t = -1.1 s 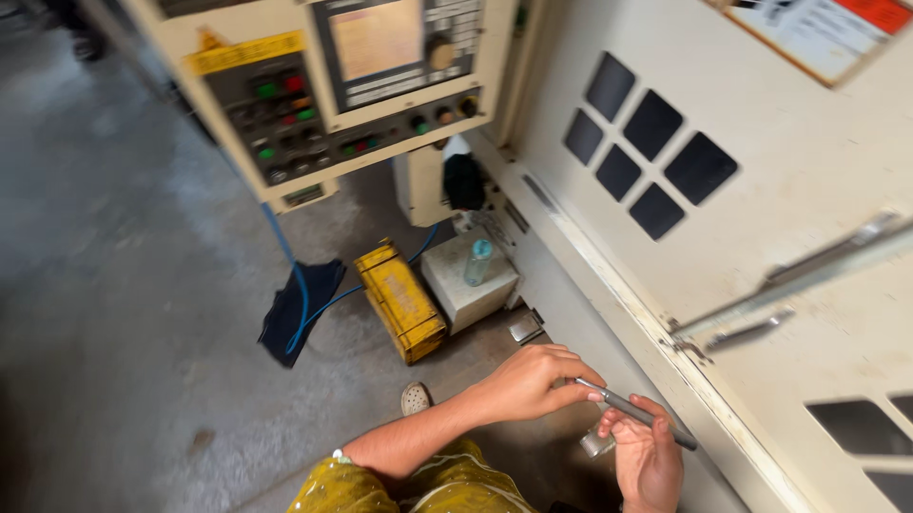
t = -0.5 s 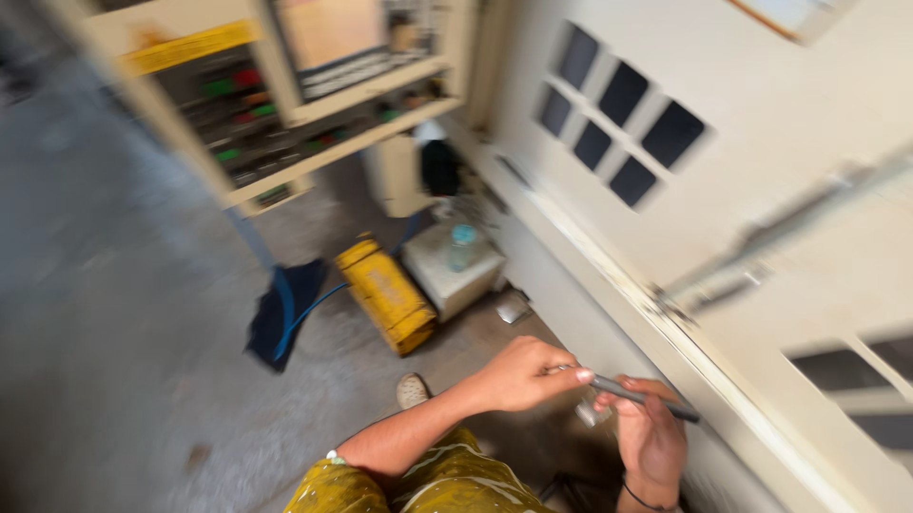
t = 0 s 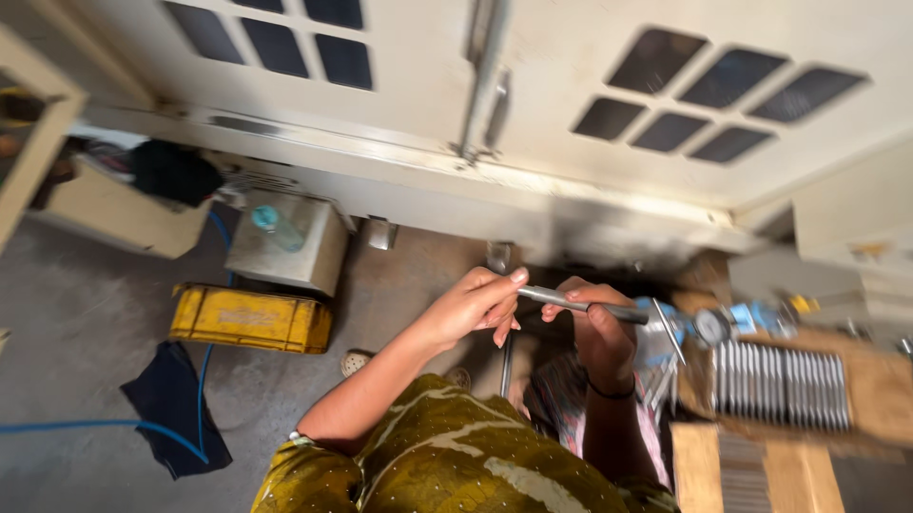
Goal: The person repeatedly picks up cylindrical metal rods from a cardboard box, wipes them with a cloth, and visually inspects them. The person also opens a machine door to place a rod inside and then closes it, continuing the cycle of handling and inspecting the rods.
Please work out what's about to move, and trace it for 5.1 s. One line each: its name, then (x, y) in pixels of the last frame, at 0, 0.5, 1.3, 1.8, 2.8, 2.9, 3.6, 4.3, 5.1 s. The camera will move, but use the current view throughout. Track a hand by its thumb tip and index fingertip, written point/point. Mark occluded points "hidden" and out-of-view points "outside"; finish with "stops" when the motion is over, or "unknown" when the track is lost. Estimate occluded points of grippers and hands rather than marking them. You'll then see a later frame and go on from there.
cylindrical metal rod: (578, 302) (588, 330) (575, 343) (562, 321) (543, 312) (543, 313) (526, 311) (625, 453) (563, 364)
left hand: (515, 270)/(487, 318) (524, 331)/(524, 308) (502, 332)/(507, 324) (497, 336)/(496, 321) (478, 328)/(479, 310) (480, 329)/(481, 310) (484, 338)/(484, 318) (590, 413)/(607, 400) (534, 331)/(545, 322)
right hand: (596, 312)/(570, 297) (624, 340)/(592, 326) (591, 368)/(572, 335) (554, 326)/(547, 310) (510, 317)/(506, 317) (514, 323)/(513, 320) (567, 297)/(540, 302) (627, 463)/(615, 432) (575, 371)/(551, 355)

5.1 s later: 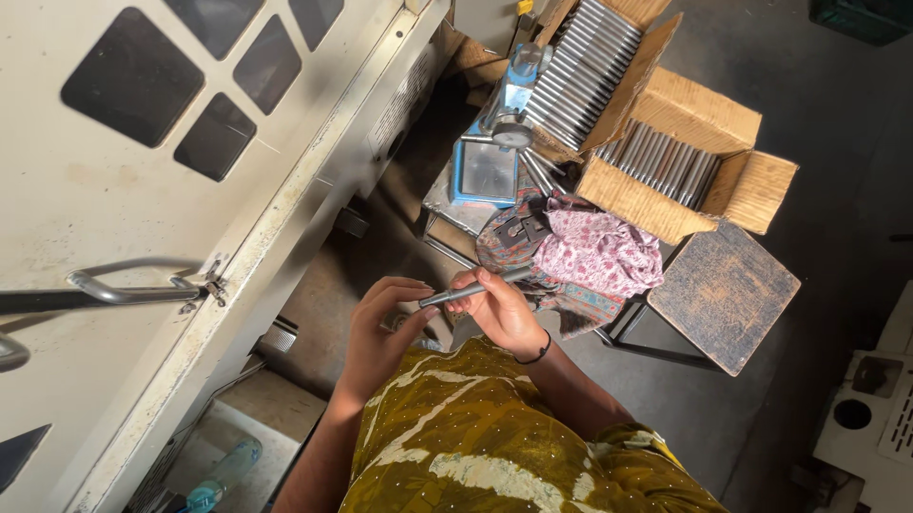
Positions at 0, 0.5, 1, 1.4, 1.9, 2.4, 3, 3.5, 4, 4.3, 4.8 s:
cylindrical metal rod: (475, 288) (417, 287) (351, 287) (315, 288) (332, 250) (329, 278) (329, 296) (329, 300) (330, 300) (335, 299) (321, 299)
left hand: (431, 313)/(427, 297) (365, 325)/(354, 309) (317, 346)/(304, 346) (282, 365)/(279, 372) (281, 337)/(232, 321) (316, 354)/(264, 352) (318, 363)/(273, 394) (318, 364)/(275, 395) (323, 349)/(277, 380) (319, 346)/(278, 366) (322, 360)/(299, 377)
right hand: (485, 271)/(460, 285) (422, 277)/(399, 291) (351, 273)/(332, 300) (316, 265)/(301, 300) (329, 229)/(314, 265) (327, 249)/(323, 289) (328, 268)/(321, 307) (337, 278)/(322, 312) (341, 285)/(326, 315) (358, 294)/(344, 316) (343, 285)/(310, 295)

